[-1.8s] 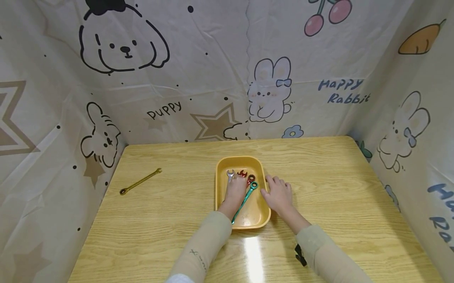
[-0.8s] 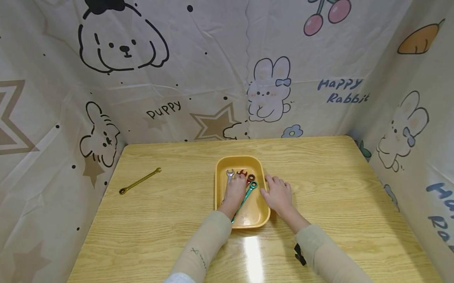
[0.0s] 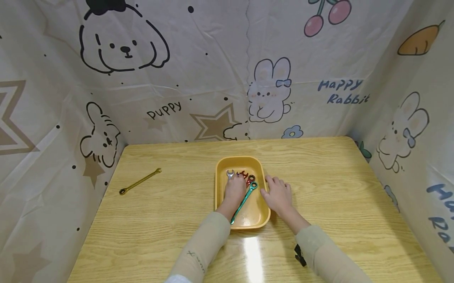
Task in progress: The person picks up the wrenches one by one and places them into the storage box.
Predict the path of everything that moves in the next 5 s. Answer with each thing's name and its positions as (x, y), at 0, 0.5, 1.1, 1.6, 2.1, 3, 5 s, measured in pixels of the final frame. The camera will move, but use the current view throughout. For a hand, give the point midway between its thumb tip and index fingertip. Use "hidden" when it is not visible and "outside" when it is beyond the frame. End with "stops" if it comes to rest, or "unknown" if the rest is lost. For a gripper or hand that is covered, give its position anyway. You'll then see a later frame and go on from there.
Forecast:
left hand: (242, 179) (242, 175) (238, 170) (232, 169) (221, 167) (198, 169) (162, 175)

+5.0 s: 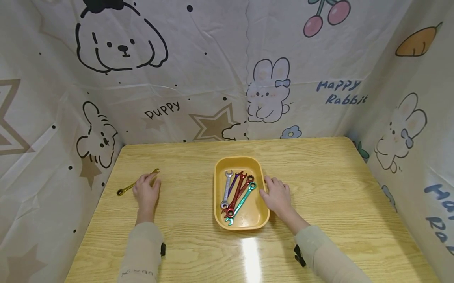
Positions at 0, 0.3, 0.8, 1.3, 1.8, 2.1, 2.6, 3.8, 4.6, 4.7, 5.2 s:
gold combination wrench: (138, 182) (138, 182) (138, 182) (138, 181) (139, 182) (139, 181) (140, 185) (144, 189) (146, 191) stops

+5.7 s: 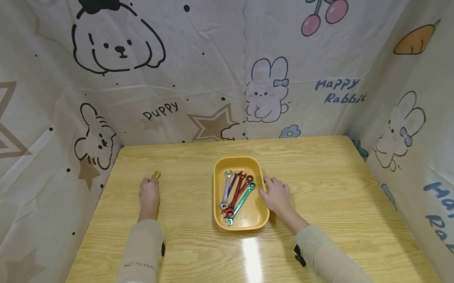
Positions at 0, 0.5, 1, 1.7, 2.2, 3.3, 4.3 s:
gold combination wrench: (150, 193) (155, 191) (161, 189) (171, 187) (180, 185) (199, 183) (217, 184)
left hand: (158, 177) (162, 176) (167, 175) (176, 171) (185, 169) (204, 165) (223, 166)

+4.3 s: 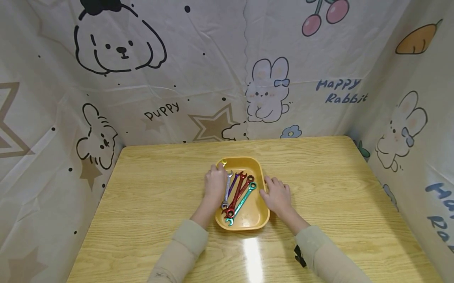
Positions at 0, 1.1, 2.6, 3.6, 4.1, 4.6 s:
gold combination wrench: (218, 184) (235, 192) (243, 198) stops
left hand: (223, 166) (238, 174) (242, 184) (243, 180) (245, 179) unknown

